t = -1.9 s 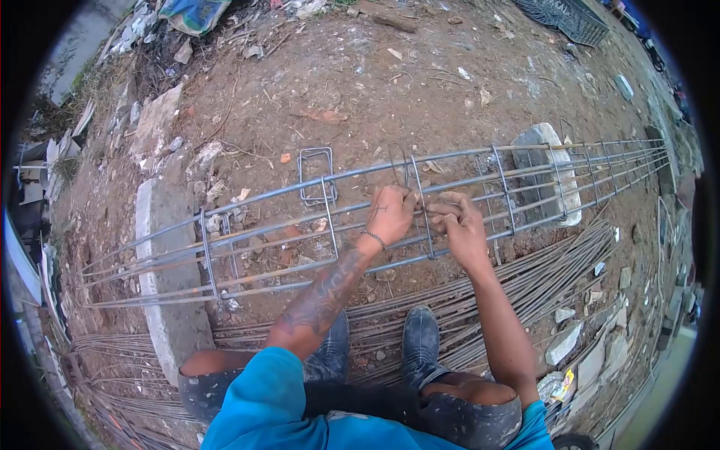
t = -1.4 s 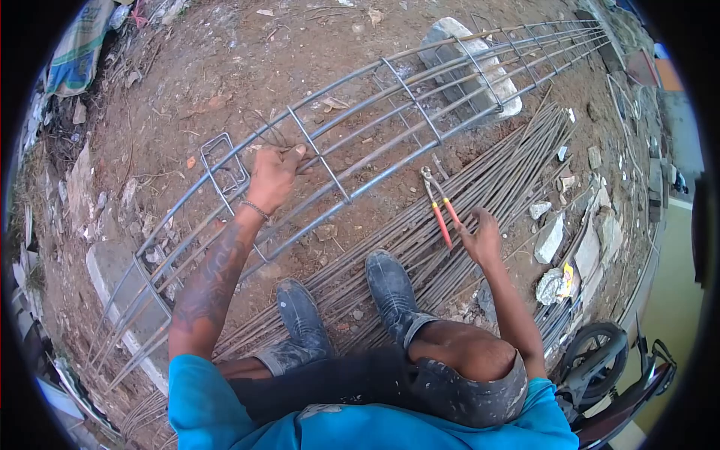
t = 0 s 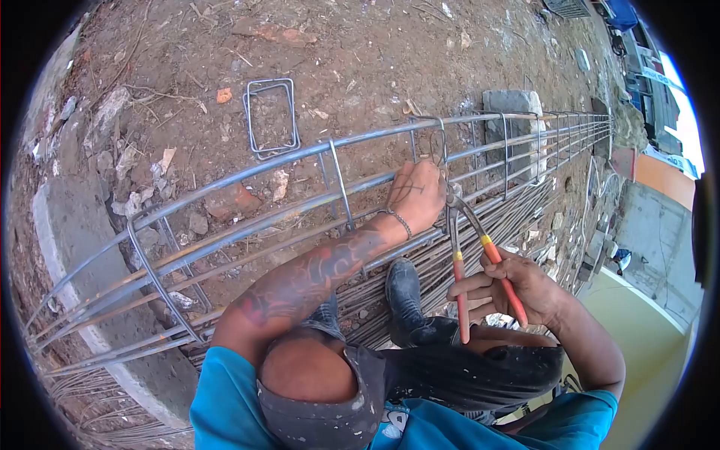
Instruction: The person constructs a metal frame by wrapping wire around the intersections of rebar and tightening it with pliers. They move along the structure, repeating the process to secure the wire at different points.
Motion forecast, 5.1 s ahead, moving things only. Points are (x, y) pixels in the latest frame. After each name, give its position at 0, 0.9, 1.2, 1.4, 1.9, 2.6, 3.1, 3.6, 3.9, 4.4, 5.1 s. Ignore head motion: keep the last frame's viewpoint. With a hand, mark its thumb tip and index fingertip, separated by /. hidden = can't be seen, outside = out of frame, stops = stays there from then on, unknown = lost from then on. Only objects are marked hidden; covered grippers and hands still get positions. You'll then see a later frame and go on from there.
orange-handled pliers: (471, 247) (481, 233) (488, 231) (497, 220) (509, 212) (522, 204) (508, 204) (511, 206) (501, 195) (511, 212) (512, 196)
thin piece of tie wire: (431, 152) (448, 176) (448, 178) (452, 188) hidden hidden hidden hidden hidden (455, 202) (466, 191)
left hand: (442, 176)/(437, 178) (440, 197)/(442, 179) (440, 191)/(442, 182) (441, 202)/(441, 180) (515, 235)/(522, 213) (514, 218)/(508, 205) (510, 214)/(501, 204) (522, 229)/(514, 208) (519, 217)/(515, 199) (521, 218)/(514, 203) (532, 217)/(516, 205)
right hand: (487, 264)/(482, 262) (497, 238)/(485, 252) (502, 229)/(489, 246) (511, 240)/(516, 254) (528, 222)/(531, 216) (547, 210)/(548, 190) (524, 226)/(530, 221) (520, 231)/(525, 238) (536, 209)/(539, 210) (544, 259)/(544, 229) (544, 204)/(552, 207)

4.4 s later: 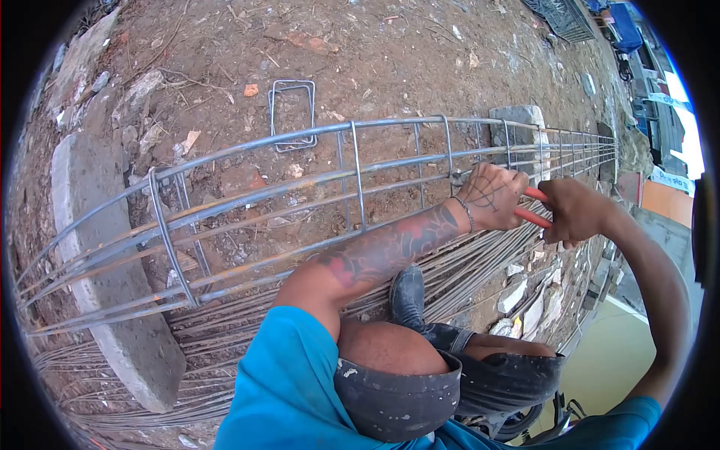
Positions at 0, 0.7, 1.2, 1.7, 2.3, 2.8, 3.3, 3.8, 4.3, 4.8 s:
orange-handled pliers: (512, 197) (511, 188) (500, 189) (504, 189) (510, 200) (505, 229) (464, 267) (467, 269) (454, 268) (446, 277)
thin piece of tie wire: (457, 178) (468, 176) (461, 180) (458, 186) (468, 190) hidden hidden hidden hidden hidden
left hand: (522, 205)/(515, 191) (533, 206)/(517, 197) (535, 206)/(528, 199) (544, 201)/(536, 189) (486, 287)/(520, 275) (424, 178)/(437, 115) (417, 175)/(437, 115) (521, 264)/(512, 233) (488, 263)/(462, 264) (446, 248)/(446, 250)
right hand: (546, 241)/(544, 214) (544, 197)/(552, 200) (550, 225)/(550, 215) (549, 212)/(555, 205) (544, 221)/(550, 204) (514, 252)/(525, 236) (468, 282)/(474, 266) (477, 309)/(466, 296) (441, 294)/(465, 265) (462, 298)/(462, 288)

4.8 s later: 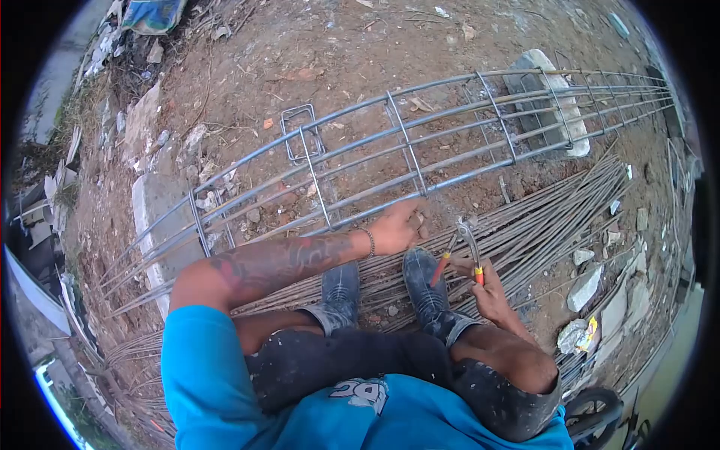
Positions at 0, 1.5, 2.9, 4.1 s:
orange-handled pliers: (461, 261) (479, 235) stops
thin piece of tie wire: hidden (486, 174) (388, 90) (398, 91)
left hand: (424, 221)/(430, 225) (415, 194)/(429, 226) (371, 83)/(369, 81) (391, 77)/(393, 84)
right hand: (471, 282)/(471, 271) (528, 162)/(515, 161) (420, 113)/(431, 117) (416, 101)/(414, 105)

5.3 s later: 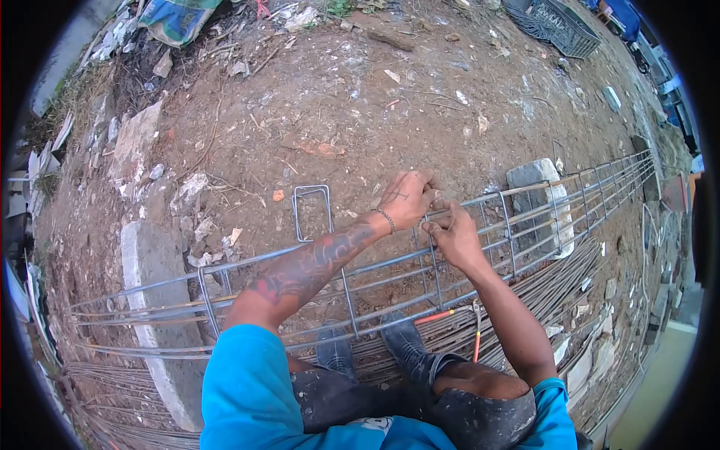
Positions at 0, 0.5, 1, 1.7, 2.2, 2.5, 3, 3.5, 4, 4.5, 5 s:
thin piece of tie wire: (430, 210) (428, 219) (420, 215) (420, 214) (420, 210) (422, 212) (423, 212) (420, 216) (420, 219) (436, 194) (421, 193)
left hand: (432, 192)/(428, 190) (414, 236)/(419, 231) (420, 225)/(406, 214) (412, 207)/(413, 217) (414, 206)/(411, 210) (414, 210)/(410, 214) (416, 205)/(414, 209) (417, 210)/(417, 205) (419, 209)/(417, 204) (419, 228)/(425, 211) (424, 206)/(415, 205)
right hand: (428, 227)/(438, 209) (426, 225)/(424, 210) (421, 220)/(420, 208) (424, 219)/(424, 210) (420, 223)/(425, 208) (418, 226)/(426, 211) (417, 226)/(427, 210) (429, 229)/(433, 208) (449, 238)/(432, 226) (429, 201)/(433, 203) (420, 198)/(427, 185)

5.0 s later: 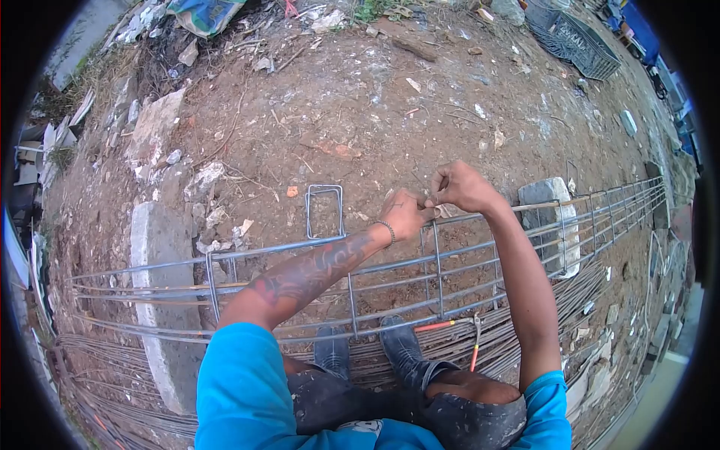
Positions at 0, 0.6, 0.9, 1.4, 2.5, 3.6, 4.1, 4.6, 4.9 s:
orange-handled pliers: (466, 333) (466, 333) (466, 333) (466, 333) (440, 312) (503, 217) (474, 189) (471, 185) (465, 177)
thin piece of tie wire: (432, 200) (432, 218) (434, 218) (429, 217) stops
left hand: (434, 213)/(426, 212) (430, 209)/(423, 213) (424, 210)/(422, 210) (430, 213)/(424, 212) (426, 209)/(419, 215) (424, 207)/(422, 207) (422, 211)/(420, 213) (420, 209)/(423, 208) (423, 215)/(426, 204)
right hand: (430, 205)/(438, 193) (434, 223)/(434, 213) (435, 216)/(441, 207) (532, 270)/(544, 264) (431, 314)/(441, 317) (513, 238)/(515, 226) (487, 190)/(483, 188) (473, 181)/(474, 167) (475, 154)/(479, 139)

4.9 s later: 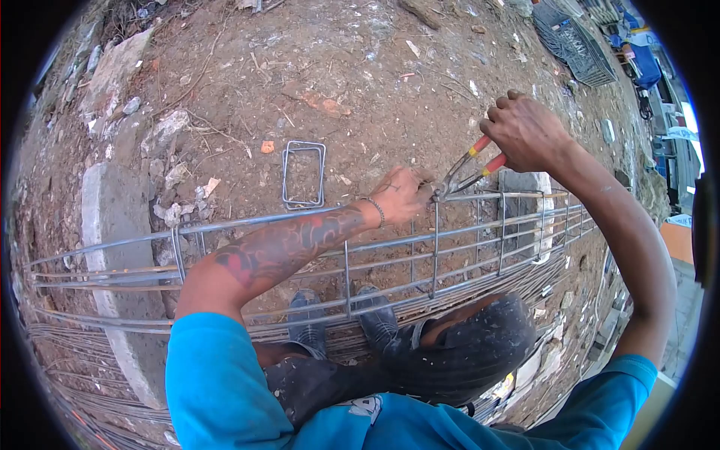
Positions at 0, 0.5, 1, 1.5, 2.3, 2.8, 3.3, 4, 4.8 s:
orange-handled pliers: (478, 162) (471, 162) (472, 131) (483, 157) (418, 140) (434, 127) (481, 137) (440, 117) (460, 140)
thin piece of tie wire: (434, 196) (447, 197) hidden hidden (415, 198) (435, 197) (468, 194) (462, 199) (456, 205)
left hand: (429, 193)/(430, 181) (504, 162)/(502, 164) (477, 145)/(459, 136) (493, 168)/(485, 158) (434, 133)/(422, 134) (448, 133)/(433, 132) (489, 142)/(482, 146) (455, 123)/(443, 127) (474, 144)/(469, 149)
right hand: (498, 144)/(505, 130) (490, 134)/(492, 126) (477, 76)/(479, 78) (537, 105)/(495, 109) (403, 91)/(404, 98) (423, 64)/(426, 84) (491, 70)/(476, 86) (432, 54)/(430, 72) (482, 60)/(450, 91)

